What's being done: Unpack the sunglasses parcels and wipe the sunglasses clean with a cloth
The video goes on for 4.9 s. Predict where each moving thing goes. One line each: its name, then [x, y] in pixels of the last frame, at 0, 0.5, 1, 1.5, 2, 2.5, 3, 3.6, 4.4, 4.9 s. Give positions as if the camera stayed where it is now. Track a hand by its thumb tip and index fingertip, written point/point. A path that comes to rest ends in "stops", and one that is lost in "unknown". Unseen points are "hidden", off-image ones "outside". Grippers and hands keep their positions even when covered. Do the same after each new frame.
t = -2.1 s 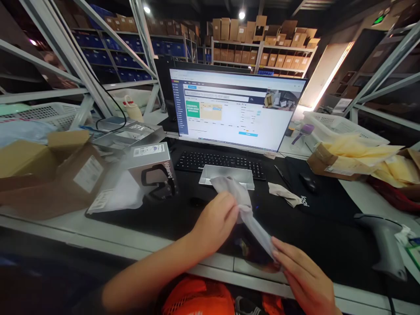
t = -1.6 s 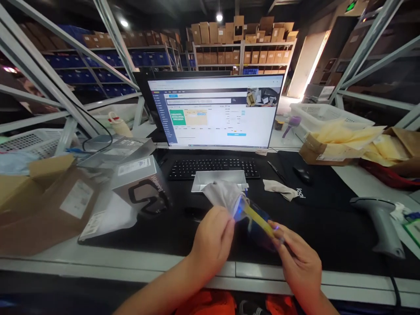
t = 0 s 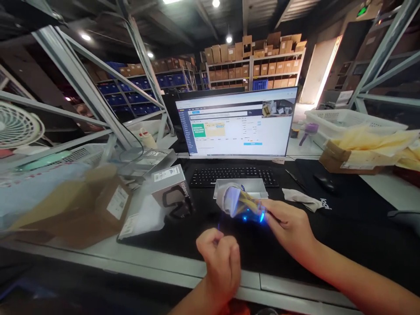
blue mirrored sunglasses: [249, 208] [239, 217] [238, 212] hidden hidden hidden hidden hidden hidden [223, 240]
grey drawstring pouch: [229, 198] [228, 205] [229, 205] [235, 207] [219, 219] [224, 223] [226, 223] [233, 200] [260, 183] [311, 221]
left hand: [224, 242]/[231, 243] [228, 219]/[228, 232] [224, 232]/[231, 235] [222, 225]/[208, 209] [234, 239]/[237, 236] [223, 254]/[222, 271] [201, 234]/[199, 228] [212, 214]/[216, 216] [220, 251]/[228, 251] [233, 261]/[230, 250]
right hand: [263, 212]/[253, 209] [253, 229]/[244, 230] [252, 217]/[244, 216] [244, 209]/[237, 210] [243, 214]/[241, 221] [249, 230]/[245, 228] [295, 208]/[290, 204] [229, 221]/[208, 200] [242, 191]/[244, 172] [236, 233]/[228, 235]

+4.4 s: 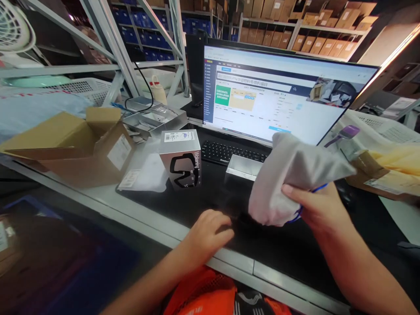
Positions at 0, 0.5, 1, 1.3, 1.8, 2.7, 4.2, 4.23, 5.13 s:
blue mirrored sunglasses: hidden [228, 223] [243, 211] [244, 211] [243, 212] hidden hidden hidden hidden
grey drawstring pouch: [289, 178] [356, 240] stops
black Wakening glasses case: hidden hidden [242, 228] [246, 229] [245, 228] [230, 215] [253, 222] [254, 224] [274, 222]
left hand: [223, 233]/[232, 236] [235, 246]/[235, 237] [233, 233]/[223, 211] [235, 236]/[233, 208] [234, 231]/[229, 213] [205, 220]/[206, 221] [237, 226]/[245, 205] [237, 227]/[245, 205] [242, 237]/[264, 196]
right hand: [278, 184]/[283, 162] [242, 220]/[233, 218] [268, 216]/[253, 208] [267, 226]/[263, 218] [265, 245]/[260, 228] [255, 226]/[241, 200] [271, 217]/[264, 213] [276, 218]/[269, 217] [290, 179]/[280, 186]

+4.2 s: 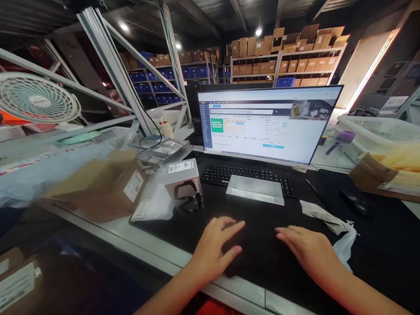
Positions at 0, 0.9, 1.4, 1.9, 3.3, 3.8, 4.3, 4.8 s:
black Wakening glasses case: [257, 245] [271, 240] [310, 202] [293, 186] [249, 210] [264, 188] [254, 194] [249, 203]
silver inner box tray: [255, 190] [255, 190] [255, 190] [248, 203] [250, 212] [263, 191] [255, 197] [250, 205]
box sleeve with sunglasses picture: [184, 184] [184, 184] [184, 184] [184, 184] [181, 185] [180, 177] [191, 180] [195, 193]
left hand: [240, 250]/[246, 226] [244, 260]/[258, 213] [291, 223]/[294, 185] [235, 215]/[234, 220] [184, 191]/[176, 168] [155, 168]/[165, 169] [165, 178]/[178, 181] [169, 189]/[172, 187]
right hand: [278, 236]/[273, 237] [279, 195]/[274, 202] [318, 207]/[325, 165] [312, 177]/[318, 163] [267, 226]/[262, 189] [276, 212]/[287, 177] [271, 213]/[278, 180] [268, 218]/[269, 183]

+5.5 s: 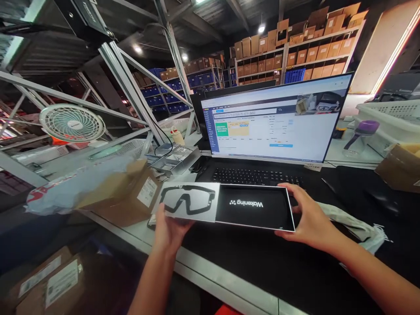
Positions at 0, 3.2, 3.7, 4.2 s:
box sleeve with sunglasses picture: [188, 202] [253, 226] [245, 224] [245, 224]
translucent labelled plastic bag: [149, 219] [149, 219] [162, 205] [143, 215]
left hand: [167, 203]/[179, 198] [226, 248]/[218, 213] [166, 200]/[164, 202] [182, 211]/[184, 205]

